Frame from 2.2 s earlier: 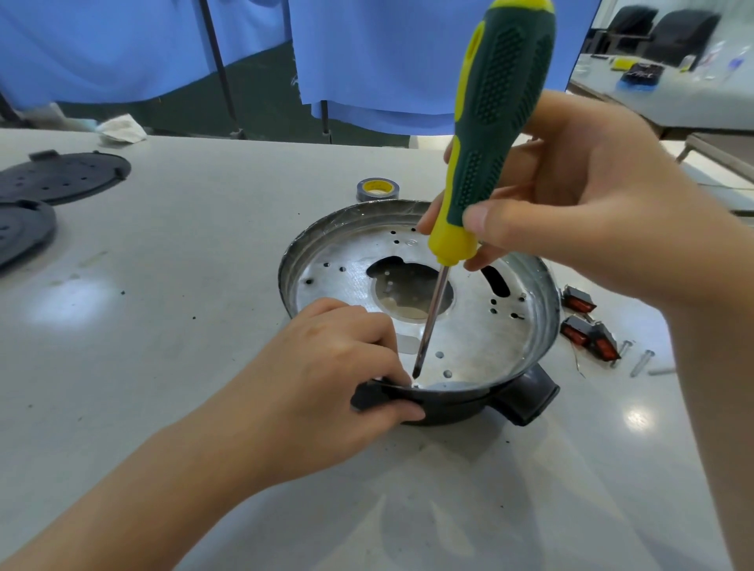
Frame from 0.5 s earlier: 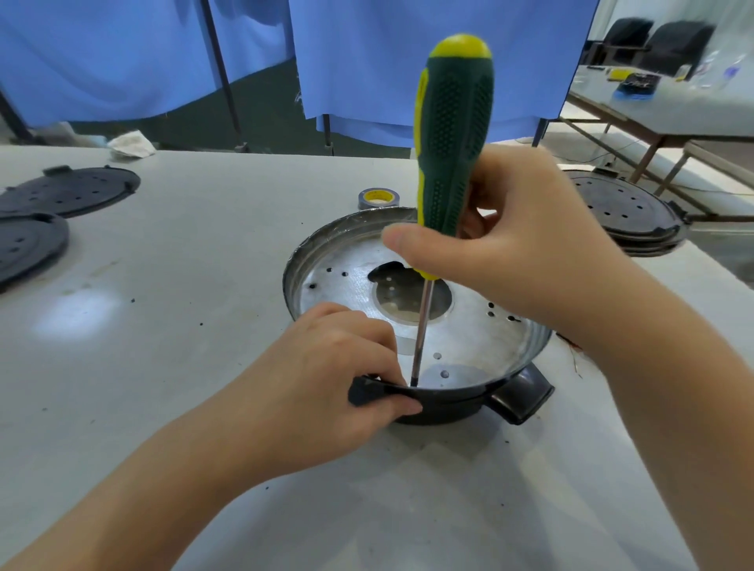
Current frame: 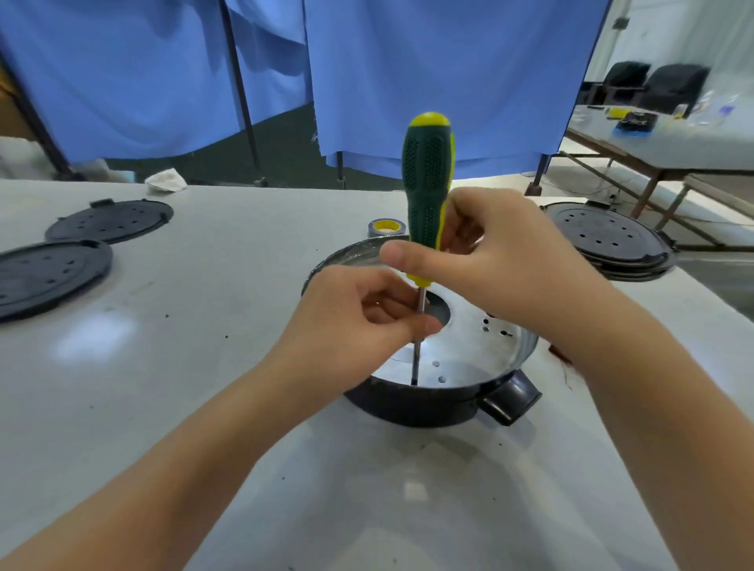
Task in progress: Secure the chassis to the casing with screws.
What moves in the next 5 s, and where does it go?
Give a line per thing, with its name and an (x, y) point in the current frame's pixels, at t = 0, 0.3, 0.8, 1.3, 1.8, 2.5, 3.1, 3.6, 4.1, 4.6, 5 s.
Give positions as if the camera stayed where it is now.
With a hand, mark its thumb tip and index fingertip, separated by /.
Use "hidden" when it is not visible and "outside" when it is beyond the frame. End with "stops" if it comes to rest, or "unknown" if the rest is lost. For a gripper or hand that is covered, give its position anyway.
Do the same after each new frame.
green and yellow screwdriver: (424, 235) (430, 243) (449, 245) (439, 245) (438, 248) (439, 252) (439, 247) (426, 245) (424, 244) (425, 249) (435, 254)
left hand: (437, 328)/(427, 308) (433, 326)/(445, 317) (449, 341)/(458, 327) (437, 327)/(460, 322) (448, 345)/(446, 332) (452, 352)/(439, 338) (455, 348)/(455, 321) (421, 334)/(453, 320) (434, 333)/(435, 326) (430, 333)/(452, 325) (453, 335)/(444, 328)
right hand: (379, 244)/(430, 252) (437, 181)/(408, 119) (401, 180)/(492, 142) (436, 163)/(433, 123) (394, 138)/(436, 125) (371, 178)/(471, 143) (399, 195)/(428, 139) (440, 188)/(418, 120) (431, 164)/(430, 129) (412, 240)/(415, 193) (398, 239)/(423, 189)

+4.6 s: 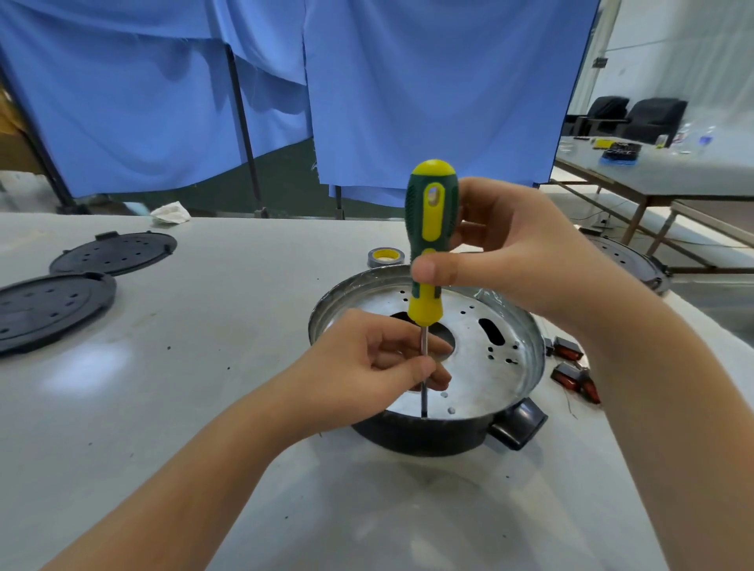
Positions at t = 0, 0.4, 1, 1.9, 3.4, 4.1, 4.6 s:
green and yellow screwdriver: (426, 283) (436, 287) (451, 284) (455, 285) (423, 283) (464, 291) (418, 296)
left hand: (433, 363)/(454, 355) (456, 365)/(447, 358) (454, 361)/(460, 366) (443, 448)/(406, 403) (445, 443)/(415, 397) (443, 445)/(410, 398) (446, 440)/(420, 399)
right hand: (414, 275)/(416, 229) (401, 274)/(423, 225) (409, 228)/(457, 178) (407, 194)/(463, 188) (401, 186)/(409, 178) (478, 141)/(466, 222) (397, 163)/(377, 242)

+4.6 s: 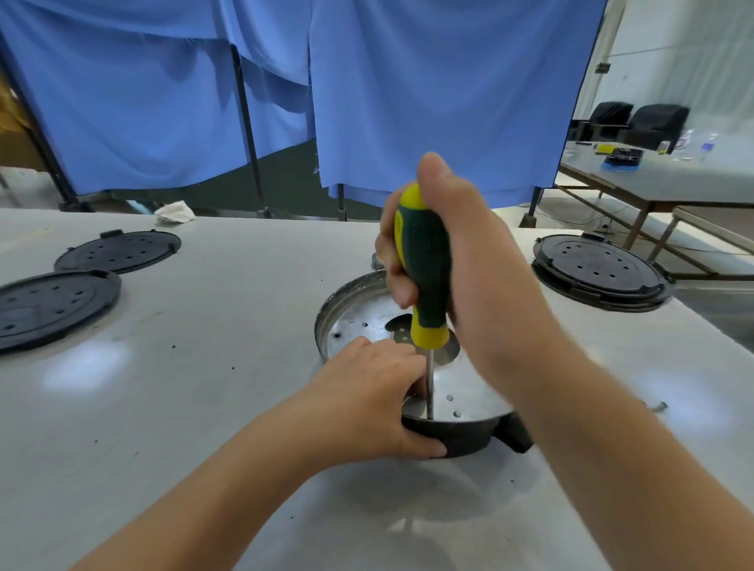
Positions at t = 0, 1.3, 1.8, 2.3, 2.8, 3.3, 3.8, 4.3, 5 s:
green and yellow screwdriver: (430, 300) (584, 237) (641, 333) (624, 355) (682, 394) stops
round black casing with metal chassis: (429, 360) (431, 359) (426, 359) (418, 352) (418, 357) (419, 356) (428, 365) (421, 368) (442, 388)
left hand: (451, 443)/(425, 402) (432, 447)/(428, 393) (479, 441)/(446, 400) (489, 428)/(447, 400) (384, 452)/(412, 347) (405, 447)/(415, 354) (453, 483)/(461, 366) (393, 443)/(443, 365) (424, 474)/(477, 386)
right hand: (411, 169)/(389, 246) (604, 137)/(599, 142) (597, 328)/(594, 305) (585, 362)/(602, 336) (595, 384)/(596, 379) (595, 368)/(603, 370) (541, 327)/(541, 333) (512, 327)/(509, 331) (544, 314)/(545, 315)

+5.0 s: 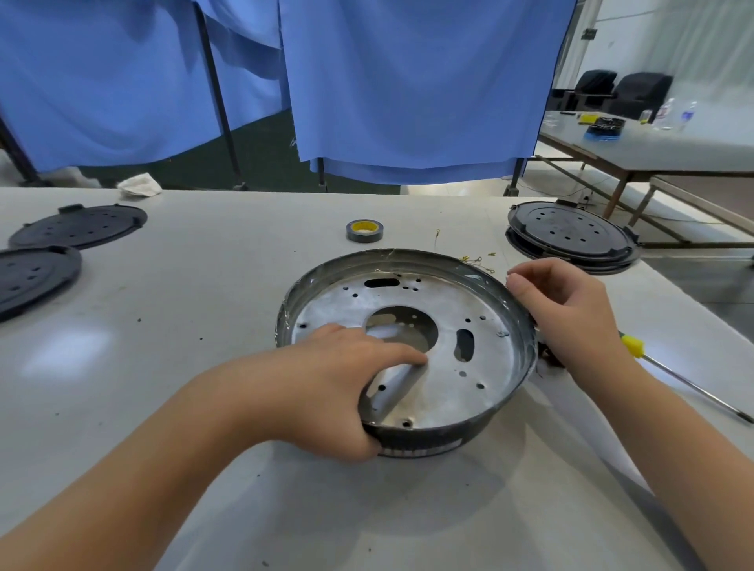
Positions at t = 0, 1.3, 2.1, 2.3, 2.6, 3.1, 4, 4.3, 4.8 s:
round black casing with metal chassis: (406, 348) (409, 244) (364, 239) (358, 237) (361, 240) (357, 240) (359, 239) (367, 243) (370, 240)
small metal nut: hidden hidden (451, 240) (476, 250) (424, 301) (466, 201) (385, 232) hidden hidden
left hand: (386, 428)/(440, 344) (407, 320)/(419, 269) (345, 287)/(374, 253) (348, 284)/(371, 254) (351, 285)/(371, 256) (323, 260)/(358, 245) (343, 265)/(375, 240) (352, 278)/(387, 244) (368, 295)/(383, 259)
right hand: (508, 274)/(508, 274) (462, 283)/(447, 276) (454, 248)/(452, 241) (480, 256)/(480, 250) (430, 307)/(426, 299) (472, 204)/(464, 201) (382, 241)/(390, 240) (403, 259)/(399, 261) (409, 268)/(413, 260)

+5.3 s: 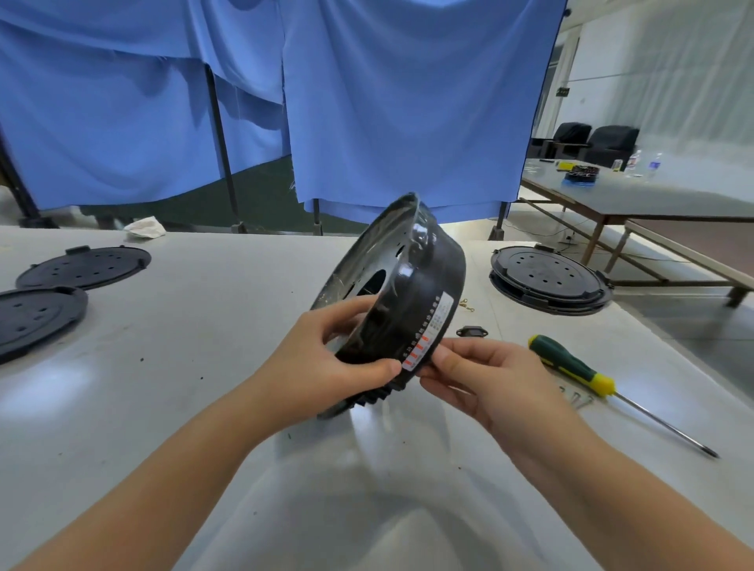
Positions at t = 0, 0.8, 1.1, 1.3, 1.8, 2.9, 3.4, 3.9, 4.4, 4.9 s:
round black casing with metal chassis: (391, 304) (386, 365) (389, 368) (388, 369) (387, 372) stops
long silver screw: (561, 392) (561, 392) (561, 392) (561, 392) (561, 392) (544, 338) (416, 411) (413, 425) hidden hidden
left hand: (399, 366)/(412, 309) (397, 444)/(428, 369) (398, 445)/(433, 373) (395, 447)/(433, 376) (436, 382)/(432, 390) (380, 387)/(436, 392) (413, 429)/(419, 404) stops
right hand: (431, 356)/(419, 352) (460, 496)/(391, 476) (468, 497)/(403, 469) (481, 494)/(422, 465) (571, 380)/(560, 374) (557, 322)/(546, 320) (413, 388)/(406, 388) (405, 414)/(402, 411) (398, 439)/(402, 424) (391, 430)/(417, 431)

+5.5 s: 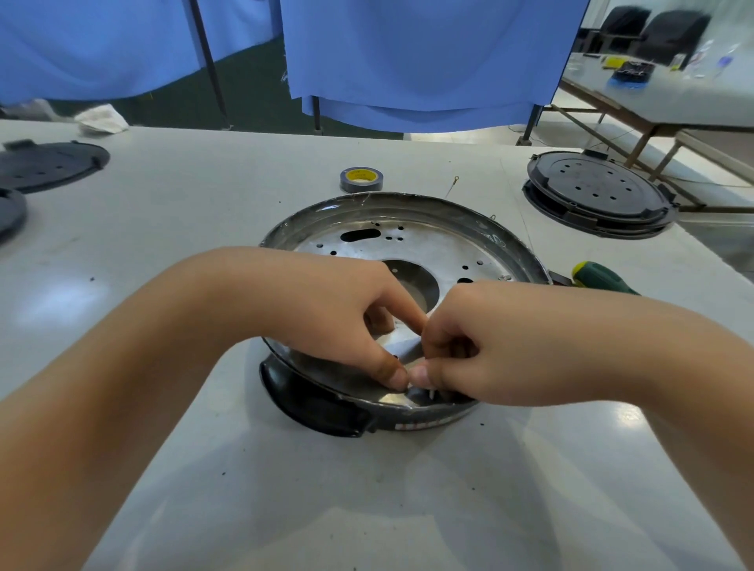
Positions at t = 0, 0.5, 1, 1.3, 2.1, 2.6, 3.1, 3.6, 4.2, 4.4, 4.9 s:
green and yellow screwdriver: (603, 279) (603, 279) (603, 279) (603, 279) (603, 279) (603, 279) (673, 245) (707, 100) (508, 162) (494, 178) (484, 183)
left hand: (429, 382)/(459, 351) (424, 380)/(456, 333) (426, 388)/(449, 359) (427, 388)/(453, 358) (442, 372)/(468, 330) (456, 390)/(421, 337) (458, 390)/(420, 337) (458, 387)/(415, 335) (446, 371)/(417, 338) stops
right hand: (399, 370)/(451, 386) (388, 384)/(452, 397) (412, 397)/(407, 399) (413, 396)/(413, 391) (486, 294)/(495, 286) (591, 303)/(610, 262) (578, 265)/(590, 233) (573, 49)/outside (481, 88)/outside (471, 103)/outside (468, 101)/outside

